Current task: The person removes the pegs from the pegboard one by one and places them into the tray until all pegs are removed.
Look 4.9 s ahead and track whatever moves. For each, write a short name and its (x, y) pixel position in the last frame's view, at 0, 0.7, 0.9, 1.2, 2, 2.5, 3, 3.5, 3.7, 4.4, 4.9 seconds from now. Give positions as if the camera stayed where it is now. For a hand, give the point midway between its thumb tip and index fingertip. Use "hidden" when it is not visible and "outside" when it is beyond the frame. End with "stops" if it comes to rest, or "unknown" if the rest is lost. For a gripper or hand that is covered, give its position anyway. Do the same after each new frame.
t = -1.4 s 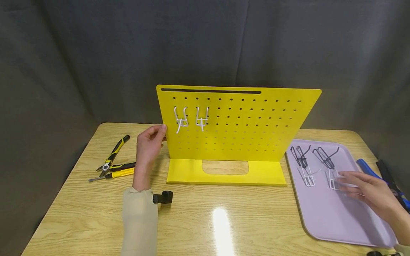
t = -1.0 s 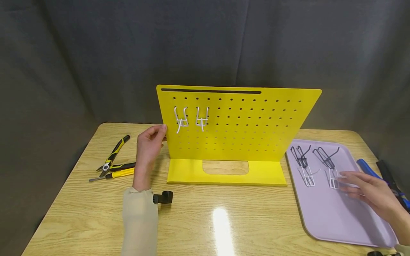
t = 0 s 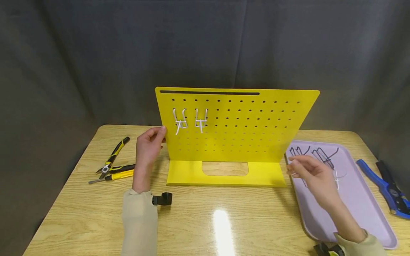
white wire peg hook: (201, 121) (201, 121) (201, 121) (201, 121) (202, 120) (202, 120) (201, 120) (202, 121) (206, 122) (224, 139) (241, 147)
right hand: (286, 160) (221, 154) (216, 147) (209, 137) (200, 131) (200, 131) (201, 132) (202, 134) (206, 134) (227, 146) (245, 152)

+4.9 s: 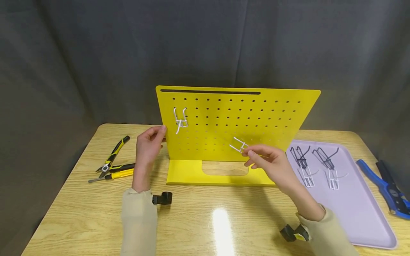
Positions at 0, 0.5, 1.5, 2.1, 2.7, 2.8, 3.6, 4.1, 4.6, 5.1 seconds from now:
white wire peg hook: (241, 146) (267, 157) (310, 190) (315, 208) stops
right hand: (245, 152) (273, 159) (313, 185) (316, 199) (314, 197) (314, 195) (272, 173) (240, 153) (205, 152) (185, 141)

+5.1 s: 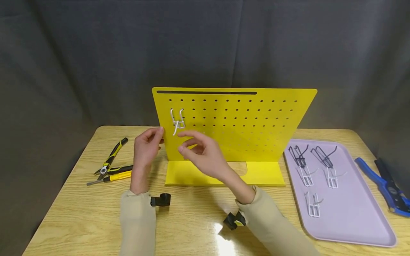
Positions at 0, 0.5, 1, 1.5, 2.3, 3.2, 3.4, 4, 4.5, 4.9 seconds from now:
white wire peg hook: (178, 122) (178, 121) (177, 122) (179, 127) (194, 139) (226, 151) (239, 153) (281, 156) (312, 172) (333, 187)
right hand: (182, 142) (174, 133) (175, 133) (181, 139) (201, 142) (231, 151) (244, 152) (286, 156) (315, 167) (332, 182)

